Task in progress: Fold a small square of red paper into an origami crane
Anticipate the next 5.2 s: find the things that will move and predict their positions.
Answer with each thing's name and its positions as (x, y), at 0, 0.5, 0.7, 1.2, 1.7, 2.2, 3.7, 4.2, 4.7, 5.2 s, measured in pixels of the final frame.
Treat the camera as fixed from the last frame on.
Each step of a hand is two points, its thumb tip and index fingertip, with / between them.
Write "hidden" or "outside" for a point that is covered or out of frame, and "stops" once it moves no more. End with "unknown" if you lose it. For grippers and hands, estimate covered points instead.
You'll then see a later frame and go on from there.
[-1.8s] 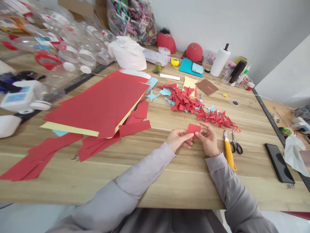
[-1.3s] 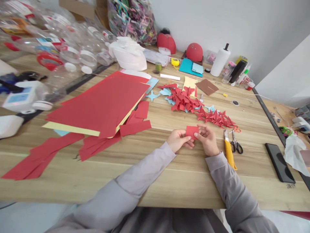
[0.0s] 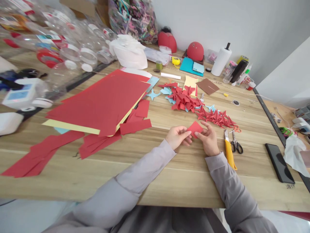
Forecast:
small red paper square: (195, 129) (197, 133) (197, 132) (194, 131) (191, 129) (194, 131) (193, 133) (192, 130) (191, 130) (189, 131)
left hand: (194, 132)/(189, 134) (196, 133)/(193, 136) (195, 132)/(192, 135) (192, 129)/(189, 134) (189, 126)/(185, 132) (192, 129)/(189, 132) (188, 127)/(186, 131) (192, 128)/(189, 130) (192, 127)/(191, 127) (190, 125)/(191, 127)
right hand: (195, 133)/(201, 123) (191, 135)/(191, 135) (192, 135)/(191, 134) (190, 135)/(189, 136) (191, 136)/(190, 135) (191, 135)/(189, 135) (189, 136)/(188, 136) (191, 133)/(191, 133) (196, 132)/(197, 125) (193, 135)/(191, 132)

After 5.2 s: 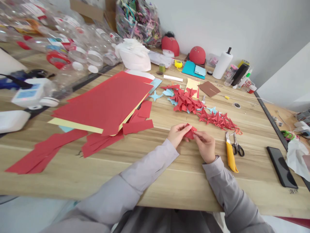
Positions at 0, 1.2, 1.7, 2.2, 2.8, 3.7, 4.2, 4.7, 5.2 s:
small red paper square: (190, 133) (193, 134) (192, 136) (192, 136) (191, 137) (191, 135) (189, 136) (189, 138) (188, 139)
left hand: (192, 126)/(193, 129) (192, 130)/(192, 126) (190, 130)/(190, 129) (189, 131)/(191, 129) (188, 130)/(189, 129) (190, 129)/(191, 125) (193, 132)/(192, 131) stops
right hand: (195, 136)/(192, 133) (197, 133)/(198, 132) (195, 135)/(194, 132) (196, 135)/(195, 130) (197, 135)/(196, 133) (196, 135)/(194, 136) (195, 134)/(196, 133) (191, 137)/(190, 139) (191, 137)/(190, 139)

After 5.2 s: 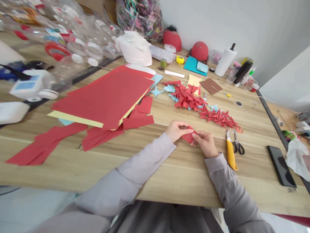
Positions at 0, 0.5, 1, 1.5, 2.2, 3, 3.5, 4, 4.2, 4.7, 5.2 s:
left hand: (195, 131)/(193, 129) (194, 132)/(193, 130) (196, 132)/(193, 132) (197, 131)/(192, 134) (193, 125)/(189, 134) (195, 128)/(192, 133) (197, 131)/(192, 134) (195, 131)/(192, 133) (195, 129)/(192, 133) (195, 127)/(194, 131) (194, 132)/(193, 132)

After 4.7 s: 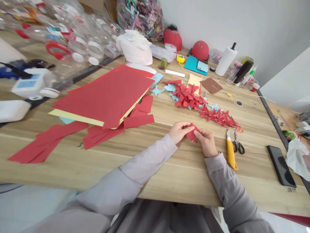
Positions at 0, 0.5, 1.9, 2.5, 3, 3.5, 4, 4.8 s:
small red paper square: (192, 133) (191, 137) (195, 137) (198, 135) (198, 134) (199, 133) (192, 135) (190, 135)
left hand: (195, 126)/(194, 131) (195, 131)/(193, 132) (197, 135)/(194, 140) (194, 136)/(193, 141) (192, 136)/(193, 141) (193, 133)/(193, 138) (195, 128)/(193, 131) (193, 125)/(189, 129)
right hand: (194, 132)/(193, 136) (196, 131)/(196, 134) (197, 130)/(196, 132) (199, 128)/(198, 131) (200, 128)/(200, 130) (203, 127)/(202, 129) (195, 132)/(196, 135) (196, 135)/(196, 138)

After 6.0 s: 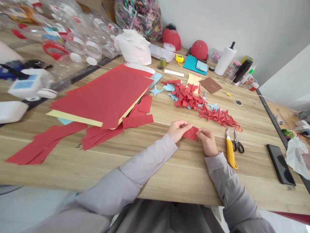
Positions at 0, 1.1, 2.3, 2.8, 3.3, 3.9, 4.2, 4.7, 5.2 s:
small red paper square: (191, 134) (198, 132) (195, 124) (193, 132) (192, 135) (192, 134) (193, 135) (193, 137) (194, 139)
left hand: (195, 125)/(190, 129) (192, 132)/(191, 136) (195, 126)/(193, 129) (194, 129)/(192, 127) (193, 130)/(192, 127) (195, 133)/(193, 130) (196, 130)/(194, 131) (195, 131)/(194, 132) (196, 134)/(195, 135)
right hand: (195, 132)/(195, 135) (201, 126)/(201, 132) (199, 127)/(199, 127) (196, 130)/(196, 128) (196, 132)/(197, 129) (195, 130)/(195, 132) (196, 130)/(195, 132) (196, 131)/(195, 133) (196, 132)/(198, 135)

